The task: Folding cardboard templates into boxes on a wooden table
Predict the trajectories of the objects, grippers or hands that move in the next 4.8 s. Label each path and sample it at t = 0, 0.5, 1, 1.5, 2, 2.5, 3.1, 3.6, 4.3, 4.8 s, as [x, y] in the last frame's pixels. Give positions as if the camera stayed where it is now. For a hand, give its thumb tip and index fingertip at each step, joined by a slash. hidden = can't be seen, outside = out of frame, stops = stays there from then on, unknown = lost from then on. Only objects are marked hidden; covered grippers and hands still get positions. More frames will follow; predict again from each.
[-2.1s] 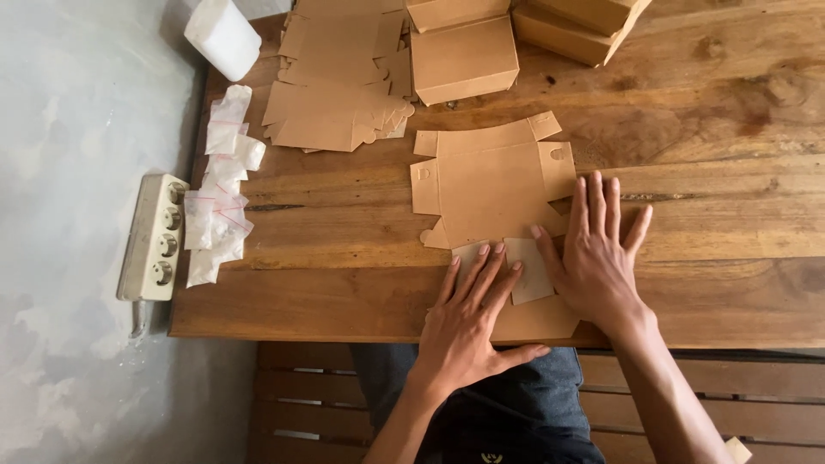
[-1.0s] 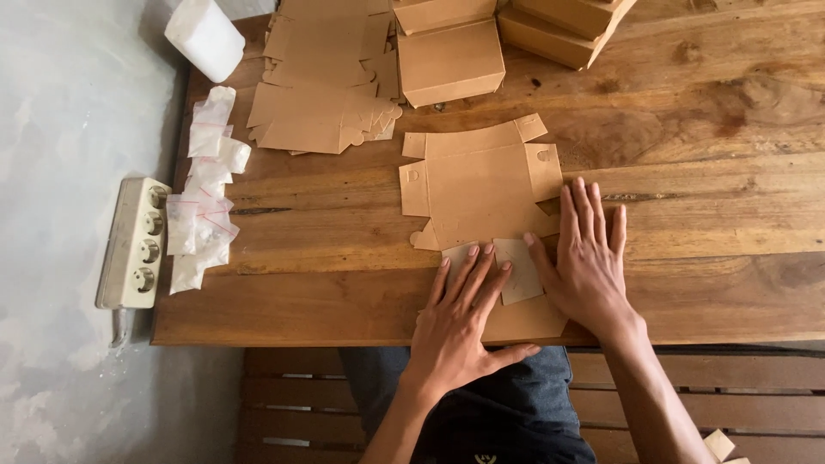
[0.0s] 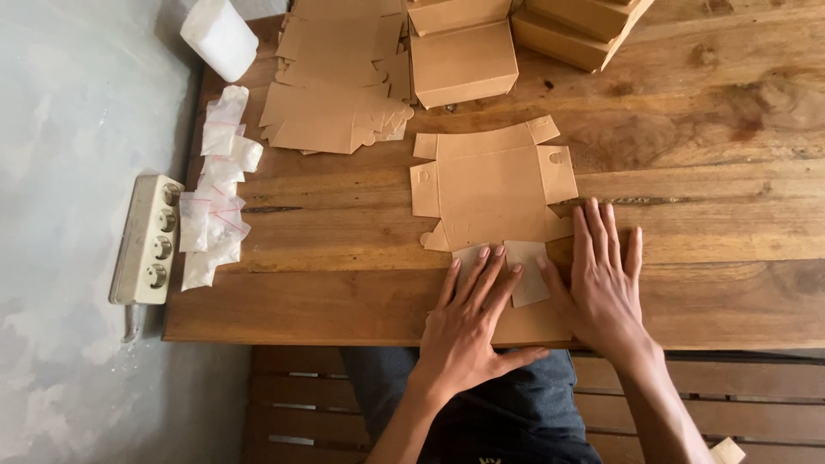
left hand: [548, 354]/[518, 263] [546, 355]/[518, 264] [544, 353]/[516, 262] [543, 353]/[517, 263] [481, 292]/[481, 248] [472, 299]/[455, 247] [460, 241]/[414, 203] [463, 280]/[420, 232] [458, 236]/[406, 198] [467, 294]/[414, 250]
right hand: [541, 260]/[580, 206] [538, 258]/[575, 203] [539, 290]/[575, 233] [538, 247]/[577, 195] [534, 272]/[566, 218] [501, 304]/[471, 259] [477, 301]/[468, 257] stops

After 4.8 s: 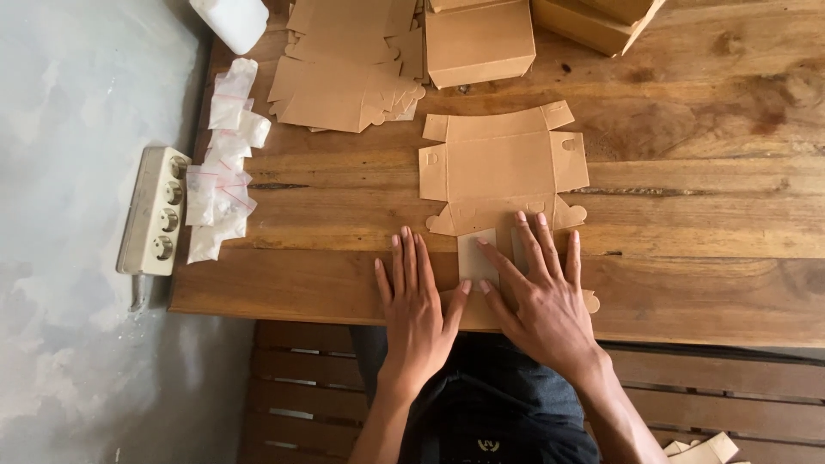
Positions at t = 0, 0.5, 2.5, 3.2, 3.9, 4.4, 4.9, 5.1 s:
flat cardboard box template: [504, 214] [504, 216] [471, 262] [445, 253] [454, 250] [463, 222] stops
left hand: [471, 281]/[420, 235] [467, 257]/[450, 203] [370, 251]/[380, 252] [458, 202]/[476, 194] [513, 277]/[485, 203] [515, 277]/[504, 194] [514, 273]/[503, 190] [516, 275]/[500, 180]
right hand: [483, 286]/[478, 245] [513, 279]/[504, 233] [602, 301]/[542, 295] [503, 269]/[519, 291] [567, 288]/[577, 276] [556, 234]/[577, 200] [563, 204]/[581, 188] [551, 198]/[536, 190]

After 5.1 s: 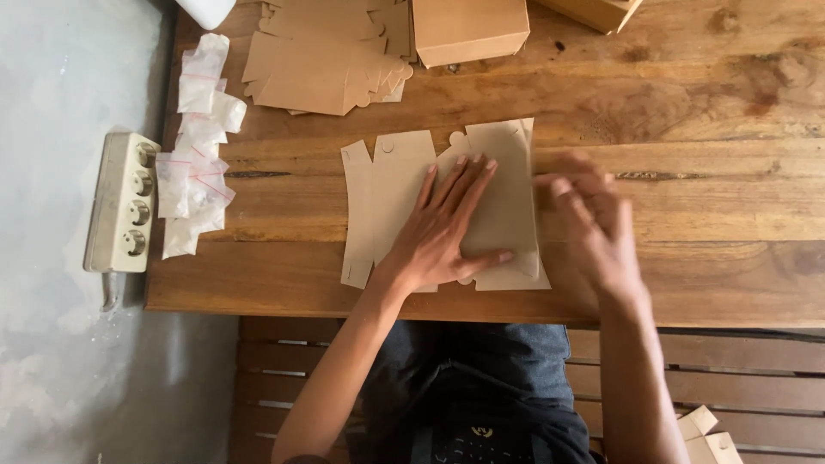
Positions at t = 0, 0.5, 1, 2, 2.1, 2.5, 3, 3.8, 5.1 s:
left hand: [512, 264]/[495, 165] [509, 297]/[508, 188] [512, 266]/[509, 189] [512, 269]/[505, 189] [514, 269]/[506, 188] [510, 263]/[507, 189] stops
right hand: [549, 183]/[533, 176] [515, 245]/[533, 192] [516, 164]/[544, 112] [519, 208]/[539, 157] [518, 190]/[533, 141] [522, 137]/[539, 90] [520, 253]/[539, 201] [519, 140]/[537, 91] [513, 141]/[532, 92]

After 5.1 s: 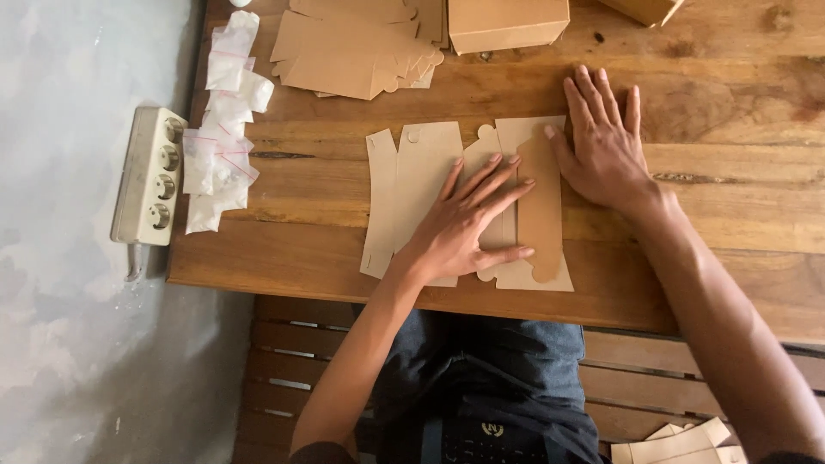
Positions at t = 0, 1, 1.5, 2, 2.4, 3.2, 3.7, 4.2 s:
flat cardboard box template: [474, 206] [480, 203] [502, 158] [495, 196] [483, 190] [473, 185] stops
left hand: [532, 258]/[528, 185] [384, 159]/[402, 126] [310, 179]/[374, 155] [360, 154]/[355, 116] [543, 223]/[534, 149] [534, 216]/[541, 146] [536, 231]/[536, 138] [534, 214]/[537, 138]
right hand: [543, 133]/[566, 82] [597, 196]/[574, 188] [628, 149]/[643, 155] [609, 197]/[594, 172] [656, 189]/[632, 155] [545, 215]/[572, 159] [554, 125]/[584, 74] [549, 180]/[589, 119]

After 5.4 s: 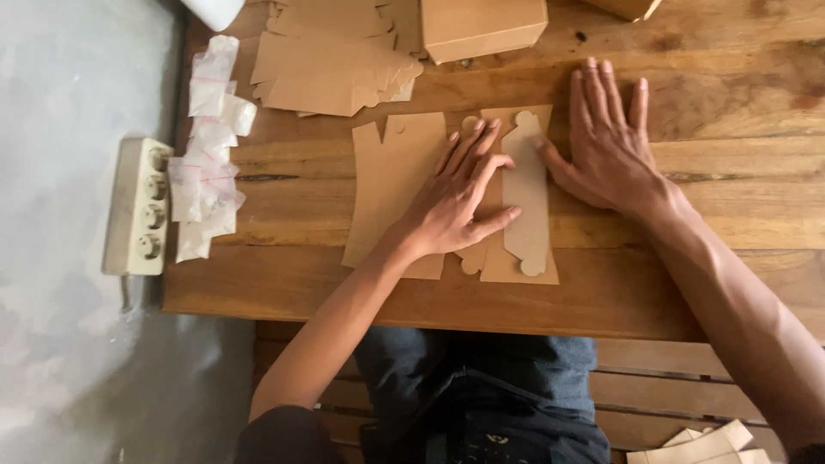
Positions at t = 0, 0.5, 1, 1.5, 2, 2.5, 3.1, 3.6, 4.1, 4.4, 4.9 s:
flat cardboard box template: [462, 196] [460, 196] [461, 196] [463, 196] [459, 196] [460, 197] [460, 198] [461, 196] [480, 192] [503, 117] [480, 108]
left hand: [518, 213]/[510, 170] [518, 212]/[508, 174] [520, 212]/[509, 173] [520, 212]/[509, 171] [517, 211]/[508, 173] [519, 215]/[507, 170] [519, 213]/[508, 171] [510, 195]/[482, 116] [467, 150]/[478, 107] [333, 109]/[408, 101] [388, 155]/[355, 138]
right hand: [535, 143]/[576, 73] [541, 240]/[571, 160] [536, 213]/[570, 135] [531, 149]/[569, 78] [532, 240]/[557, 169] [526, 153]/[557, 93] [530, 236]/[548, 160] [547, 165]/[508, 130] [602, 151]/[595, 137] [615, 109]/[625, 105] [574, 137]/[573, 137]

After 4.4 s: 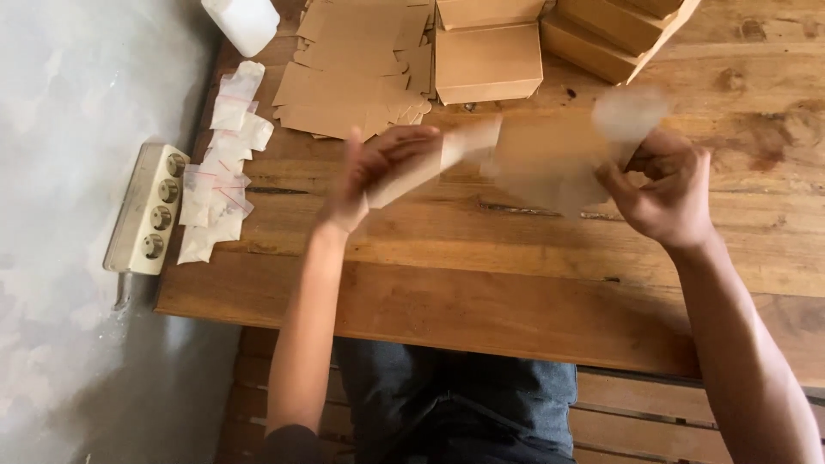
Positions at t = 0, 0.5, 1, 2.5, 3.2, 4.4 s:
flat cardboard box template: [503, 157] [482, 148] [469, 188] [482, 162] stops
left hand: [353, 136]/[420, 136] [396, 181]/[365, 164] [399, 148]/[389, 113] [506, 232]/[511, 188] [509, 246]/[505, 175] [509, 250]/[507, 176]
right hand: [600, 160]/[608, 157] [563, 180]/[563, 180] [563, 260]/[570, 268] [536, 258]/[519, 249] [520, 237]/[518, 180] [517, 244]/[522, 172]

